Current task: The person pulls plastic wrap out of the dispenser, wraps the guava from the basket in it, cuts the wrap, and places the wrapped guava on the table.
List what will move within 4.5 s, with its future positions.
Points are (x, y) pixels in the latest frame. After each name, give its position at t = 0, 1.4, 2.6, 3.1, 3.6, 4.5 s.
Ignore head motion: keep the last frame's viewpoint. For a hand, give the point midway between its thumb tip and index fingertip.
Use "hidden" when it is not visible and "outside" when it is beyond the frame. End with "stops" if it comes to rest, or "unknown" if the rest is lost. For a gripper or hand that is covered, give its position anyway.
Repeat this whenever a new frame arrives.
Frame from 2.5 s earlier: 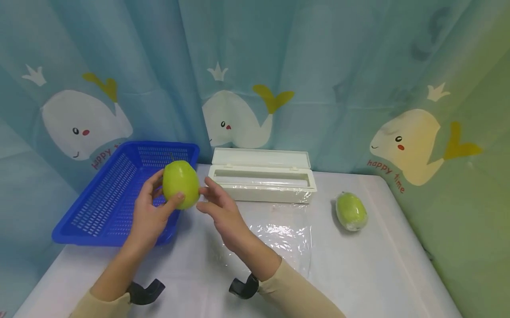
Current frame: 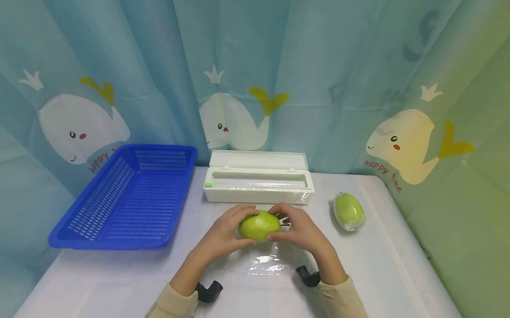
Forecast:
left hand: (257, 229) (257, 228) (237, 224) (228, 274) stops
right hand: (267, 227) (266, 224) (281, 215) (293, 263) (295, 275) (294, 258)

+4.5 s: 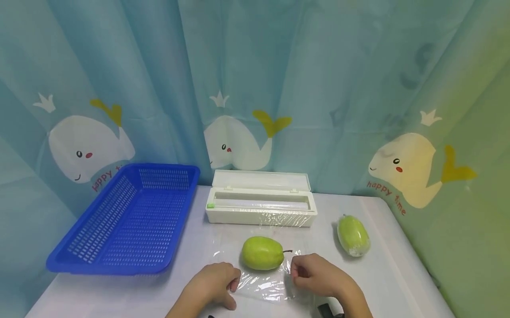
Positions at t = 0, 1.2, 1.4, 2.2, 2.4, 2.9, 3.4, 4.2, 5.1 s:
clear plastic wrap sheet: (262, 268) (262, 256) (262, 254) (263, 250) (264, 249) (268, 248) (267, 244) (262, 246) (262, 246)
left hand: (231, 302) (233, 269) (234, 261) (250, 251) (261, 256) (264, 252) (264, 244) (257, 238) (252, 246)
right hand: (298, 283) (295, 280) (294, 271) (288, 254) (287, 253) (291, 252) (283, 254) (270, 255) (268, 254)

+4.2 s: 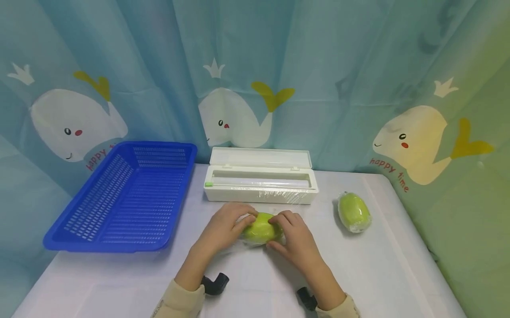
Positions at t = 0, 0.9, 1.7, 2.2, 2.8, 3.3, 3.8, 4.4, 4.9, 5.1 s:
left hand: (256, 219) (251, 227) (255, 222) (262, 243) (263, 222) (261, 215) (260, 214) (257, 210) stops
right hand: (269, 235) (267, 234) (269, 229) (268, 226) (268, 229) (268, 226) (268, 222) (272, 227) (265, 229) (265, 227)

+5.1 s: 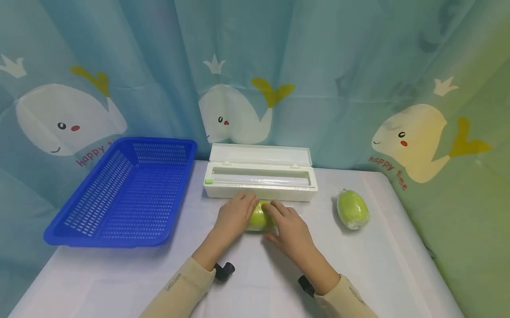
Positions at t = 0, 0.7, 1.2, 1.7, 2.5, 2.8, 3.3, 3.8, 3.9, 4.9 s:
green guava: (259, 216) (257, 211) (258, 206) stops
clear plastic wrap sheet: (259, 214) (257, 210) (258, 205) (259, 204) (261, 204) (263, 203) (259, 203) (257, 203) (256, 203) (261, 204)
right hand: (263, 224) (265, 215) (263, 208) (262, 205) (261, 204) (267, 202) (264, 211) (264, 207) stops

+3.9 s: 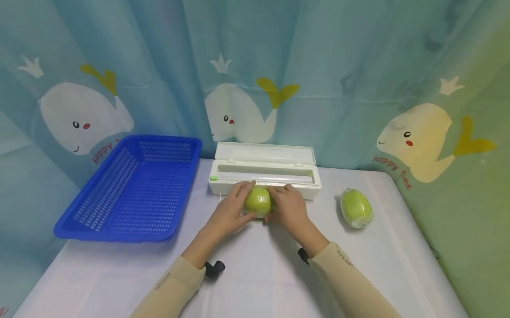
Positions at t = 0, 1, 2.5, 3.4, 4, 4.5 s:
left hand: (255, 199) (264, 204) (244, 198) (235, 204) unknown

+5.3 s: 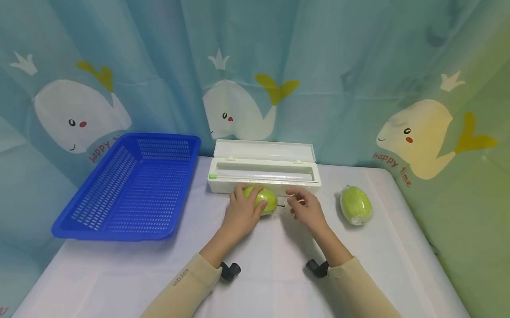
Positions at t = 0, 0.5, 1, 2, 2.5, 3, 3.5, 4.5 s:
clear plastic wrap sheet: (265, 200) (265, 199) (265, 199) (265, 199) (253, 207) stops
left hand: (264, 194) (263, 195) (263, 195) (264, 193) (219, 181) (215, 177) stops
right hand: (285, 199) (277, 206) (277, 197) (297, 196) (264, 177) (217, 168) (213, 175) (226, 176)

